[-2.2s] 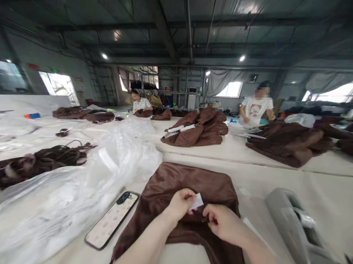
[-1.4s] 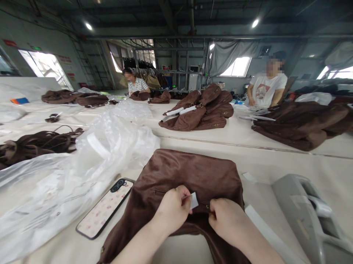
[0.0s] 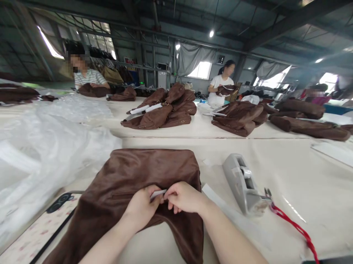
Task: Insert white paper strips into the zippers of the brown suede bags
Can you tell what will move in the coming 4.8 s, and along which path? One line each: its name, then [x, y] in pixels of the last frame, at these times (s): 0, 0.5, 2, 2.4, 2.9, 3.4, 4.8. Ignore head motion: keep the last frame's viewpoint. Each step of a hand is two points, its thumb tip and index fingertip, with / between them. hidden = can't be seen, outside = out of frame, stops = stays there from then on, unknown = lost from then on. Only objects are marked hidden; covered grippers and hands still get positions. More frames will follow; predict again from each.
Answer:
brown suede bag: [148, 187] [152, 184] [154, 183] [153, 183] [153, 183] [146, 187] [146, 187]
left hand: [161, 196]/[163, 199] [158, 197]/[161, 200] [156, 200]/[165, 198] [160, 197]/[162, 195] [165, 200]/[164, 194] [158, 198]/[161, 203] [157, 202]/[163, 196]
right hand: [170, 200]/[163, 205] [166, 200]/[163, 206] [170, 194]/[165, 188] [170, 192]/[169, 201] [172, 193]/[170, 201] [245, 187]/[242, 186] unknown

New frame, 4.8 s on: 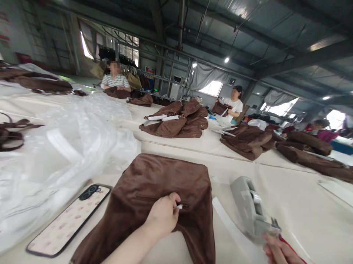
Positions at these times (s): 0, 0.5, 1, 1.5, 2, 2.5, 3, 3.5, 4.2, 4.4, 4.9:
short white paper strip: [179, 207] [178, 207] [178, 208] [180, 211] [180, 210] [177, 207] [178, 207] [177, 207] [175, 204] [178, 204] [191, 211]
left hand: [175, 209]/[180, 205] [173, 210]/[177, 196] [174, 210]/[179, 208] [177, 210]/[182, 211] [177, 209]/[182, 212] [176, 207]/[180, 202] [176, 209]/[180, 200] [175, 208]/[179, 199] [178, 204]/[177, 198] [181, 205]/[181, 198] [170, 187]/[175, 188]

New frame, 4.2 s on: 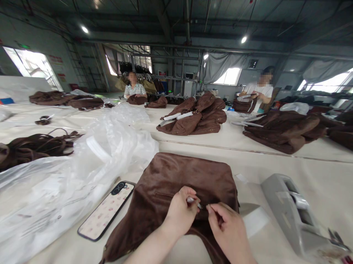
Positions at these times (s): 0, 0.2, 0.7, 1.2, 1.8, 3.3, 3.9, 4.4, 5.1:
brown suede bag: [186, 189] [185, 189] [184, 190] [184, 190] [183, 190] [183, 189] [177, 191] [181, 195] [181, 195]
short white paper strip: [194, 202] [196, 202] [211, 211] [199, 211] [200, 211] hidden hidden hidden hidden
long white paper strip: [255, 221] [255, 221] [255, 221] [255, 221] [255, 221] [255, 221] [255, 221] [255, 221] outside
left hand: [196, 202]/[196, 196] [199, 203]/[199, 196] [185, 184]/[191, 185] [196, 204]/[194, 202] [197, 202]/[195, 197] [180, 168]/[185, 171] [186, 172]/[189, 177] [185, 169]/[188, 176] [229, 263]/[217, 233]
right hand: [209, 211]/[207, 216] [205, 211]/[201, 214] [208, 212]/[206, 213] [206, 214]/[204, 218] [208, 212]/[208, 217] [201, 208]/[200, 205] [202, 204]/[196, 208] [226, 204]/[218, 203] [243, 263]/[239, 262]

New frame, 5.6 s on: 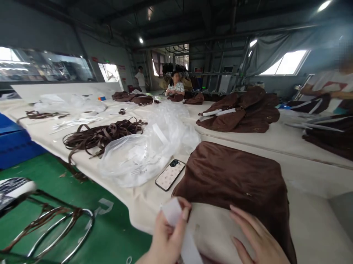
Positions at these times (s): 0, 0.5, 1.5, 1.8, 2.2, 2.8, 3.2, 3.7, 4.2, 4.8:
brown suede bag: [234, 180] [245, 173] [267, 161] [268, 162] [269, 165] [274, 167] [276, 162] stops
long white paper strip: [185, 238] [205, 199] [217, 203] [214, 201] [209, 200] [210, 208] [226, 190] [216, 193] stops
left hand: [185, 210]/[187, 206] [211, 175]/[213, 179] [238, 176]/[243, 180] [239, 179]/[245, 183] [239, 181]/[244, 186] [246, 197]/[249, 210] [237, 165]/[238, 176] [247, 179]/[236, 181] [249, 187]/[238, 189] [247, 181]/[236, 187]
right hand: [238, 233]/[226, 209] [260, 196]/[242, 184] [246, 190]/[244, 192] [243, 190]/[241, 195] [241, 194]/[238, 199] [253, 203]/[247, 209] [251, 194]/[246, 201] [267, 181]/[266, 178] [265, 175]/[265, 176] [263, 176]/[262, 175]

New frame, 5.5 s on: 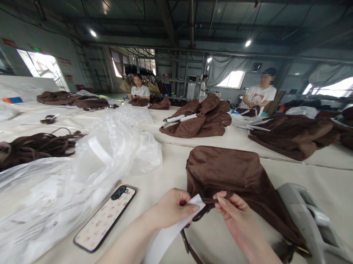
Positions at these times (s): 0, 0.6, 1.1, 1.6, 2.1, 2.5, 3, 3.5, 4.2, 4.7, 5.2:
long white paper strip: [168, 235] [167, 235] [186, 246] [186, 245] [186, 245] [184, 244] [186, 241] [185, 241] [198, 233] [204, 224] [193, 222]
left hand: [203, 208]/[192, 216] [203, 208]/[193, 215] [209, 225]/[192, 241] [207, 218]/[197, 240] [203, 222]/[190, 246] [200, 222]/[190, 243] [199, 222]/[191, 242] [203, 218]/[193, 237] [202, 218]/[195, 230] [202, 217]/[198, 226] [197, 208]/[196, 221]
right hand: [219, 201]/[219, 195] [216, 204]/[215, 198] [217, 197]/[207, 205] [214, 201]/[216, 202] [216, 217]/[202, 202] [213, 222]/[199, 204] [208, 230]/[202, 227] [209, 227]/[197, 207] [212, 220]/[203, 222] [210, 224]/[202, 222] [205, 204]/[202, 218]

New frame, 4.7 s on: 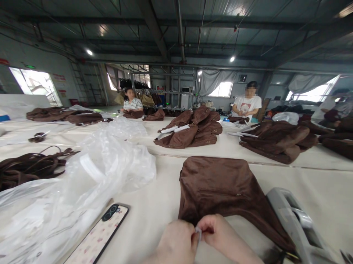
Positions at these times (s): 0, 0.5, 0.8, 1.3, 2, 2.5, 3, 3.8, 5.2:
long white paper strip: [197, 238] [187, 237] [191, 223] [195, 222] outside outside outside outside outside
left hand: [195, 231]/[193, 241] [190, 221]/[190, 236] [189, 224]/[189, 233] [190, 225]/[191, 230] [187, 229]/[192, 231] [187, 223]/[190, 231] [190, 219]/[191, 229] [188, 222]/[192, 232] [195, 213]/[194, 232]
right hand: [204, 237]/[196, 236] [198, 216]/[196, 232] [196, 219]/[196, 230] [193, 220]/[196, 230] [195, 215]/[201, 228] [268, 225]/[265, 220] [352, 261]/[343, 261] unknown

